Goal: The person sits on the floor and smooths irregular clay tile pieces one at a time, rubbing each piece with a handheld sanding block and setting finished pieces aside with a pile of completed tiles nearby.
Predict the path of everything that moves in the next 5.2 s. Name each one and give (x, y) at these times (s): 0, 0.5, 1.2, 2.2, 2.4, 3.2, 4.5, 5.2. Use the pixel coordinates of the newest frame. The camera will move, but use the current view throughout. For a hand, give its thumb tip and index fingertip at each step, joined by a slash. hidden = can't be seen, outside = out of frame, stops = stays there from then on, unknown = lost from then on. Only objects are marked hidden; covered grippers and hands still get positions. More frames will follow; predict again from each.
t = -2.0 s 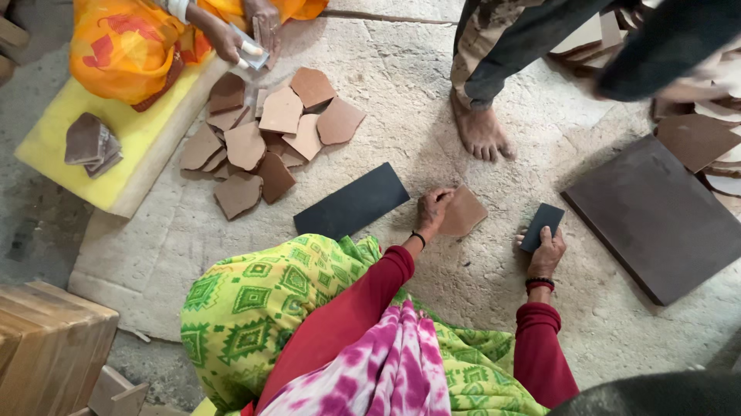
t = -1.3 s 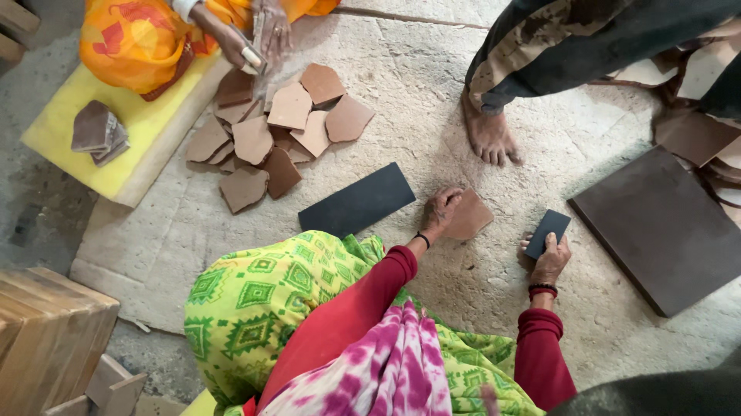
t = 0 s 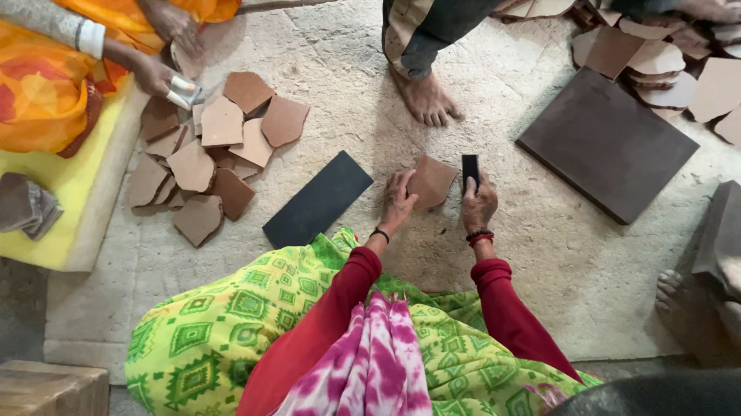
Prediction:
irregular brown clay tile piece: (431, 184) (431, 180) (431, 174) (425, 171) (431, 171) (436, 166) (427, 187) (425, 186)
small black sanding block: (470, 173) (430, 190) (418, 184) (433, 155) (422, 183) (431, 168) (430, 187) (436, 185)
left hand: (418, 193)/(415, 166) (419, 206)/(409, 167) (421, 205)/(406, 166) (425, 194)/(413, 163) (422, 203)/(409, 171) (436, 193)/(410, 163) (430, 214)/(406, 178) (425, 213)/(408, 177)
right hand: (471, 177)/(475, 169) (433, 207)/(435, 188) (421, 205)/(423, 182) (438, 172)/(438, 148) (425, 201)/(428, 179) (429, 189)/(436, 165) (439, 208)/(435, 185) (445, 202)/(444, 183)

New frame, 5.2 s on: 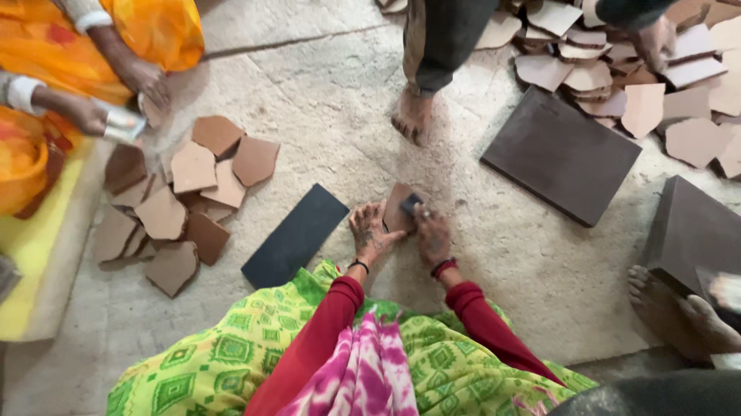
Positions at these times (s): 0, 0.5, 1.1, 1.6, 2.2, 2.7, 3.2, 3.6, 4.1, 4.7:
small black sanding block: (412, 206) (398, 216) (391, 186) (395, 176) (393, 200) (387, 201) (391, 199) (389, 201) (402, 199) (398, 188)
right hand: (422, 222)/(419, 203) (411, 232)/(405, 211) (399, 203)/(395, 184) (400, 193)/(397, 172) (404, 215)/(398, 194) (397, 216)/(390, 195) (403, 217)/(398, 195) (399, 219)/(394, 196) (413, 218)/(409, 197) (406, 208)/(402, 186)

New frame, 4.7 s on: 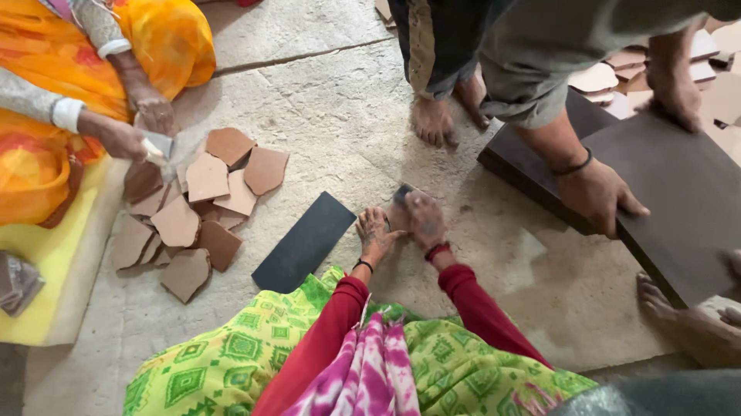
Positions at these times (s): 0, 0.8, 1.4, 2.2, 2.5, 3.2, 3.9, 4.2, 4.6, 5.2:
small black sanding block: (404, 195) (404, 184) (398, 193) (410, 188) (415, 192) (392, 204) (413, 188) (424, 207) (398, 190) (469, 215)
left hand: (405, 232)/(384, 215) (407, 231)/(385, 216) (407, 230)/(387, 215) (408, 229)/(385, 212) (406, 232)/(385, 214) (406, 229)/(385, 213) (408, 229)/(384, 209) (409, 233)/(391, 204) (407, 228)/(390, 200) (402, 223)/(407, 218)
right hand: (413, 215)/(409, 193) (412, 198)/(407, 180) (408, 211)/(404, 191) (418, 206)/(415, 186) (426, 212)/(419, 193) (402, 220)/(397, 196) (416, 216)/(415, 188) (433, 229)/(430, 205) (405, 205)/(401, 185) (473, 205)/(471, 212)

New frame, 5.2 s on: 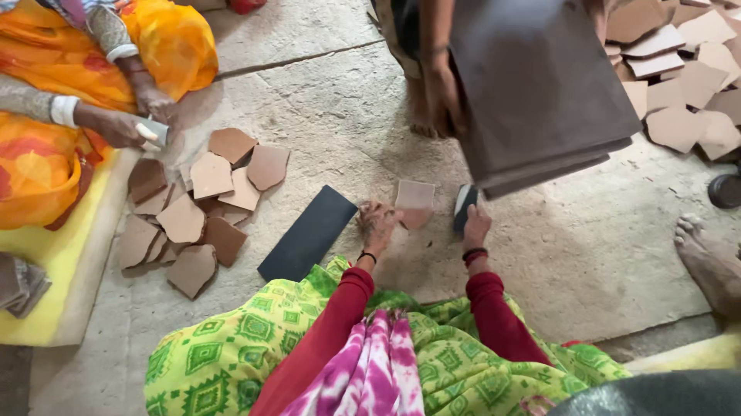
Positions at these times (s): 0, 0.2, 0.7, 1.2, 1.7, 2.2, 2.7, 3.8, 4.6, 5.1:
small black sanding block: (464, 207) (465, 213) (457, 209) (462, 188) (419, 201) (424, 207) (421, 206) (421, 199) (420, 185) (415, 190)
left hand: (400, 218)/(404, 212) (405, 200)/(399, 195) (410, 204)/(404, 189) (403, 202)/(406, 199) (411, 212)/(408, 205) (414, 207)/(395, 202) (414, 209)/(410, 206) (413, 214)/(410, 211) (419, 205)/(412, 204) (416, 209)/(414, 204)
right hand: (468, 197)/(466, 204) (471, 198)/(470, 195) (461, 200)/(459, 192) (463, 192)/(466, 186) (425, 218)/(423, 197) (430, 221)/(427, 207) (426, 224)/(425, 205) (426, 215)/(424, 197) (425, 198)/(422, 188) (420, 200)/(416, 190)

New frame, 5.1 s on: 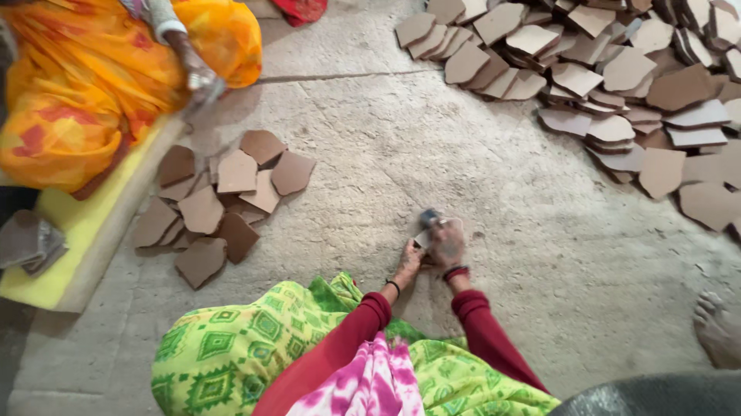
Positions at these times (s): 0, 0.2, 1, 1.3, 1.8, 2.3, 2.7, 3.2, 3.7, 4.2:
small black sanding block: (431, 220) (420, 230) (424, 236) (448, 217) (454, 221) (456, 227) (447, 238) (446, 229) (438, 228) (428, 220)
right hand: (434, 230)/(432, 220) (430, 245)/(425, 227) (428, 252)/(431, 234) (450, 227)/(452, 215) (456, 233)/(457, 220) (459, 238)/(459, 228) (450, 256)/(450, 241) (451, 246)/(450, 230) (443, 244)/(442, 227) (433, 236)/(431, 220)

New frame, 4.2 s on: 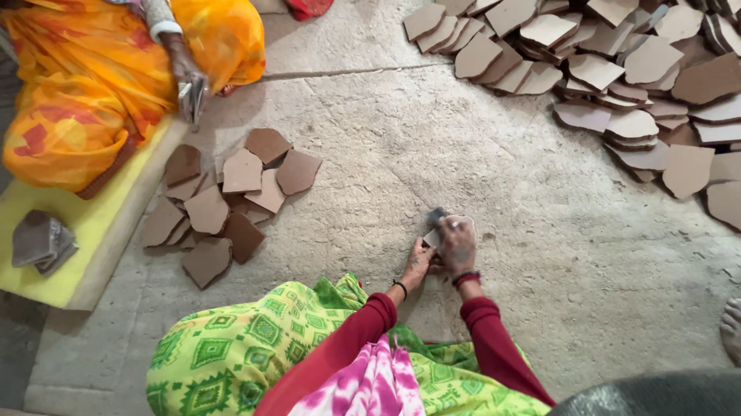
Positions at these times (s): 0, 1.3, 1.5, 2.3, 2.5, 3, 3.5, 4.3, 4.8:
small black sanding block: (438, 218) (442, 240) (464, 229) (434, 240) (445, 224) (429, 232) (426, 240) (491, 236) (445, 221)
left hand: (441, 238)/(437, 234) (440, 239)/(437, 233) (440, 240)/(435, 237) (425, 228)/(433, 229) (424, 229)/(430, 232) (410, 226)/(428, 234) (414, 226)/(429, 229) (440, 236)/(444, 225) (443, 230)/(444, 225)
right hand: (442, 236)/(440, 219) (446, 261)/(449, 241) (468, 244)/(467, 229) (437, 257)/(440, 240) (450, 242)/(450, 224) (441, 249)/(439, 230) (433, 259)/(432, 239) (485, 254)/(504, 240) (454, 239)/(454, 213)

